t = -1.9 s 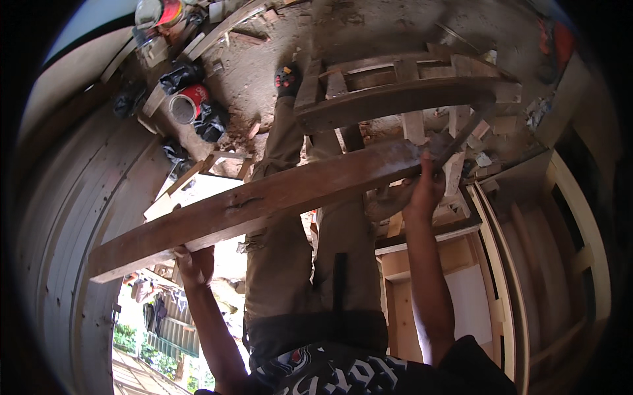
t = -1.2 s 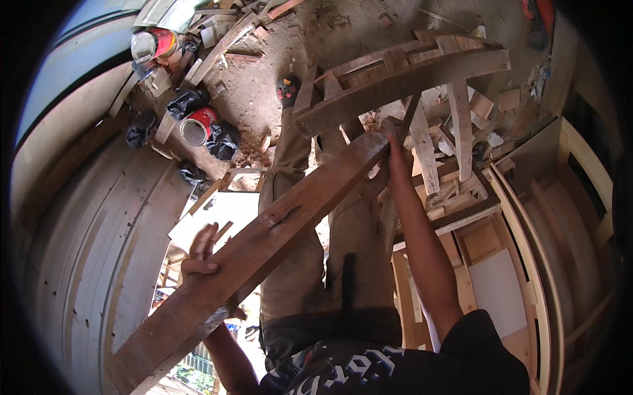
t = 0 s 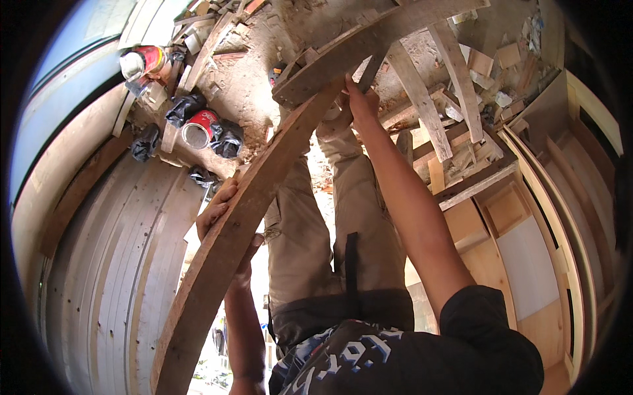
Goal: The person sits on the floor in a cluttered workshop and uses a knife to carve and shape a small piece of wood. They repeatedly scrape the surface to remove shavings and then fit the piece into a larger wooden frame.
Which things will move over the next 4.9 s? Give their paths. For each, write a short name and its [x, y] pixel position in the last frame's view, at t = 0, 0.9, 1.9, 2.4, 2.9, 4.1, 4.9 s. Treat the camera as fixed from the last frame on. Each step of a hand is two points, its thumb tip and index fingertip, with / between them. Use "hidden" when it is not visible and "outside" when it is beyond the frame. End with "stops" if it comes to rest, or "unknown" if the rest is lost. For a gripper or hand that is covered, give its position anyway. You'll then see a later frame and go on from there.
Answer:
long wooden plank: [242, 212] [266, 230] [291, 226] [294, 233] [247, 210] [244, 214] [244, 216]
long knife with wooden handle: [362, 89] [364, 101] [372, 113] [373, 115] [408, 127] [333, 115] [328, 121]
left hand: [266, 242]/[224, 203] [266, 237]/[245, 208] [269, 230]/[254, 217] [273, 232]/[253, 217] [253, 213]/[240, 201] [214, 212]/[225, 190] [224, 203]/[255, 221]
right hand: [346, 77]/[347, 83] [351, 99]/[346, 98] [363, 102]/[350, 107] [366, 107]/[353, 112] [402, 129]/[402, 137] [330, 98]/[321, 104] [326, 99]/[320, 105]

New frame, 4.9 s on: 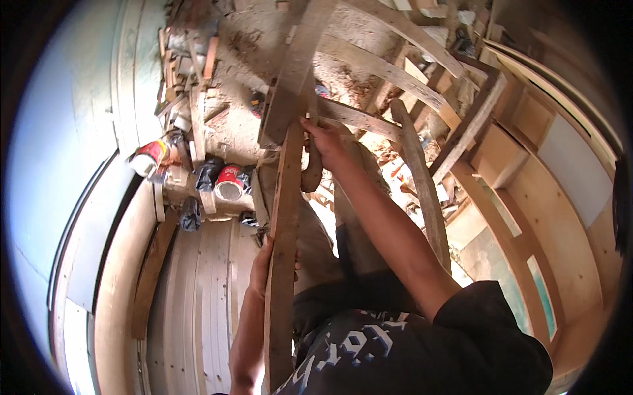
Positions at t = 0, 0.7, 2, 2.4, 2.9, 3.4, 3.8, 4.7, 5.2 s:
long wooden plank: [284, 237] [288, 238] [300, 247] [301, 250] [299, 249] [296, 248] [299, 247] [294, 240] [290, 239]
long knife with wooden handle: [315, 133] [380, 109] [294, 64] [293, 77] [304, 67] [307, 69] [301, 90] [371, 119] [363, 130]
left hand: [263, 235]/[293, 237] [268, 233]/[296, 233] [289, 228]/[319, 229] [290, 230]/[318, 229] [289, 230]/[318, 232] [287, 229]/[317, 233] [289, 227]/[317, 233] [281, 231]/[307, 232] [276, 228]/[298, 225]
right hand: [302, 118]/[302, 124] [380, 124]/[379, 115] [296, 55]/[293, 36] [295, 72]/[297, 49] [309, 57]/[308, 36] [314, 59]/[312, 43] [306, 80]/[304, 63] [378, 135]/[385, 145] [368, 138]/[373, 136]

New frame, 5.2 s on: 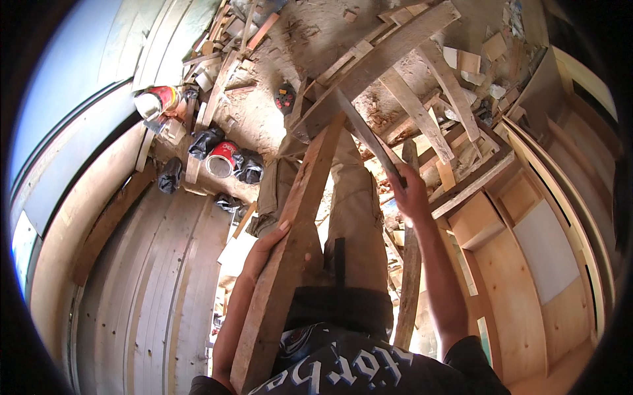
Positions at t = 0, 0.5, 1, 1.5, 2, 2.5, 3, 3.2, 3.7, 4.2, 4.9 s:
long wooden plank: [290, 237] [294, 242] [297, 245] [299, 245] [297, 243] [294, 237] [284, 205] [282, 195] [281, 196] [285, 215] [288, 220]
long knife with wooden handle: [386, 161] [374, 83] [366, 73] [365, 76] [352, 92] [417, 50] [380, 163] [379, 150] [384, 127] [390, 131] [392, 98]
left hand: [282, 221]/[299, 226] [292, 220]/[312, 234] [298, 222]/[319, 237] [299, 225]/[318, 237] [298, 225]/[317, 237] [290, 225]/[307, 236] [254, 223]/[284, 227] [246, 216]/[282, 224] [245, 221]/[284, 228] [256, 230]/[284, 232] [265, 234]/[286, 239]
right hand: [389, 170]/[392, 169] [383, 75]/[398, 65] [371, 61]/[386, 43] [370, 64]/[383, 46] [359, 86]/[376, 67] [425, 76]/[428, 73] [384, 178]/[383, 187] [381, 157]/[382, 166] [392, 132]/[397, 133] [396, 135]/[397, 132] [396, 111]/[406, 98]

